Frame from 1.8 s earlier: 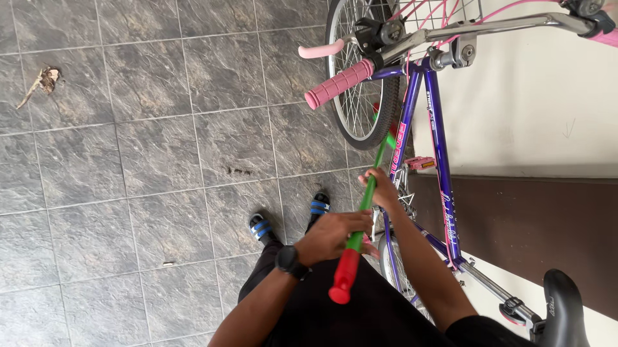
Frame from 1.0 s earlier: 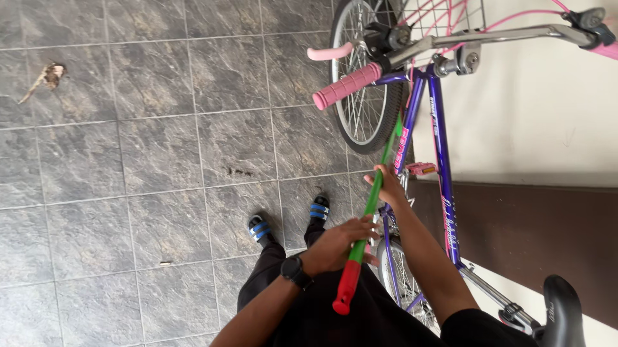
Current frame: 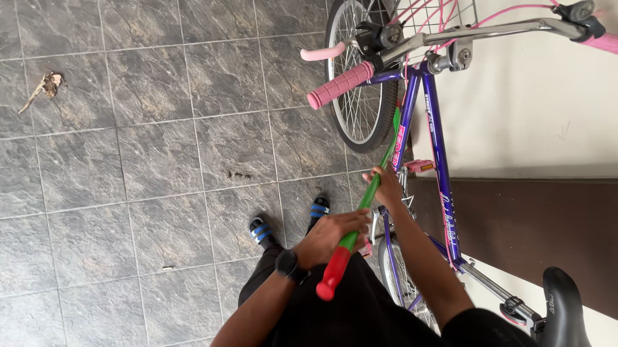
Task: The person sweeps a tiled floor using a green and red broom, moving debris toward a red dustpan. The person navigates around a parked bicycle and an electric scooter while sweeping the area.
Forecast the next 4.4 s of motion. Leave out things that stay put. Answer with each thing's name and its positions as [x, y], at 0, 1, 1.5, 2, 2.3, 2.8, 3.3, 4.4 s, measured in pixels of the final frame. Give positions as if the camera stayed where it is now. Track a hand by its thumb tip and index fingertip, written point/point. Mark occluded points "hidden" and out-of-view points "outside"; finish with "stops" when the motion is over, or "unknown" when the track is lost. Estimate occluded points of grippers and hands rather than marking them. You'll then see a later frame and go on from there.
green and red broom: [365, 204] [350, 205] [322, 211] [334, 213] [317, 216] [346, 217] [281, 238] [260, 287]
left hand: [364, 240]/[363, 233] [339, 234]/[342, 230] [298, 245]/[306, 236] [316, 243]/[321, 240] [290, 255]/[298, 248] [335, 255]/[334, 247] [254, 288]/[251, 281] outside
right hand: [363, 175]/[373, 176] [354, 186]/[362, 185] [329, 191]/[338, 196] [339, 200]/[348, 202] [322, 202]/[333, 203] [347, 199]/[357, 194] [291, 215]/[302, 218] [268, 259]/[278, 260]

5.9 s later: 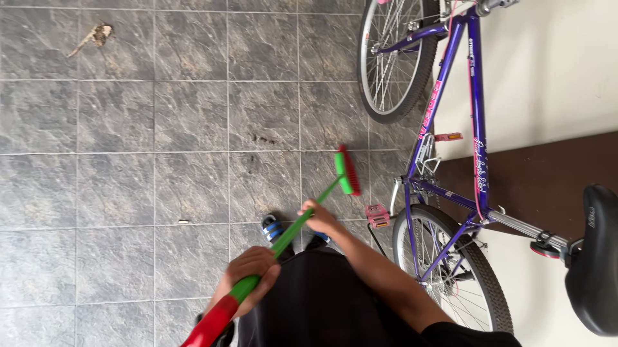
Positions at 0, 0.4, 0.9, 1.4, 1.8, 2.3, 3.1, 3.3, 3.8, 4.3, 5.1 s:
green and red broom: [295, 228] [258, 232] [310, 207] [249, 222] [294, 207] [207, 231] [228, 245] [181, 253] [213, 258] [254, 245] [274, 233]
left hand: [278, 267]/[270, 276] [244, 327]/[213, 340] [294, 251]/[288, 253] [239, 302]/[207, 317] [257, 259]/[244, 268] [185, 308]/[156, 326] [172, 307]/[159, 325] [143, 324]/outside outside [210, 286]/[201, 296] [229, 281]/[228, 277]
right hand: [297, 212]/[302, 210] [252, 226]/[263, 224] [311, 189]/[322, 176] [248, 213]/[259, 212] [306, 192]/[313, 188] [215, 216]/[226, 213] [244, 230]/[252, 228] [196, 236]/[205, 234] [232, 243]/[244, 241] [268, 230]/[278, 228] [288, 222]/[296, 219]

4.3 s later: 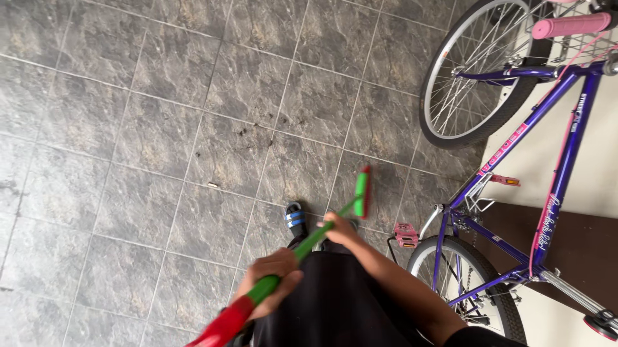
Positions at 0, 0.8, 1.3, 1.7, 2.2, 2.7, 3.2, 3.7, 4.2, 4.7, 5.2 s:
green and red broom: [315, 238] [342, 234] [331, 229] [351, 232] [397, 226] [387, 223] [431, 193] [406, 127] [459, 157] [490, 160] [505, 154]
left hand: [298, 275]/[288, 282] [332, 279]/[329, 274] [357, 285]/[326, 284] [384, 319]/[353, 310] [419, 265]/[404, 267] [437, 322]/[407, 315] [456, 221]/[443, 219] [477, 145]/[435, 136] [494, 168]/[481, 162] [504, 192]/[504, 178] [551, 169]/[554, 161]
right hand: [315, 223]/[324, 223] [339, 222]/[346, 221] [315, 215]/[324, 217] [331, 222]/[338, 223] [378, 211]/[381, 210] [354, 214]/[362, 213] [410, 187]/[418, 182] [369, 136]/[375, 141] [434, 159]/[438, 158] [475, 145]/[492, 136] [483, 143]/[486, 146]

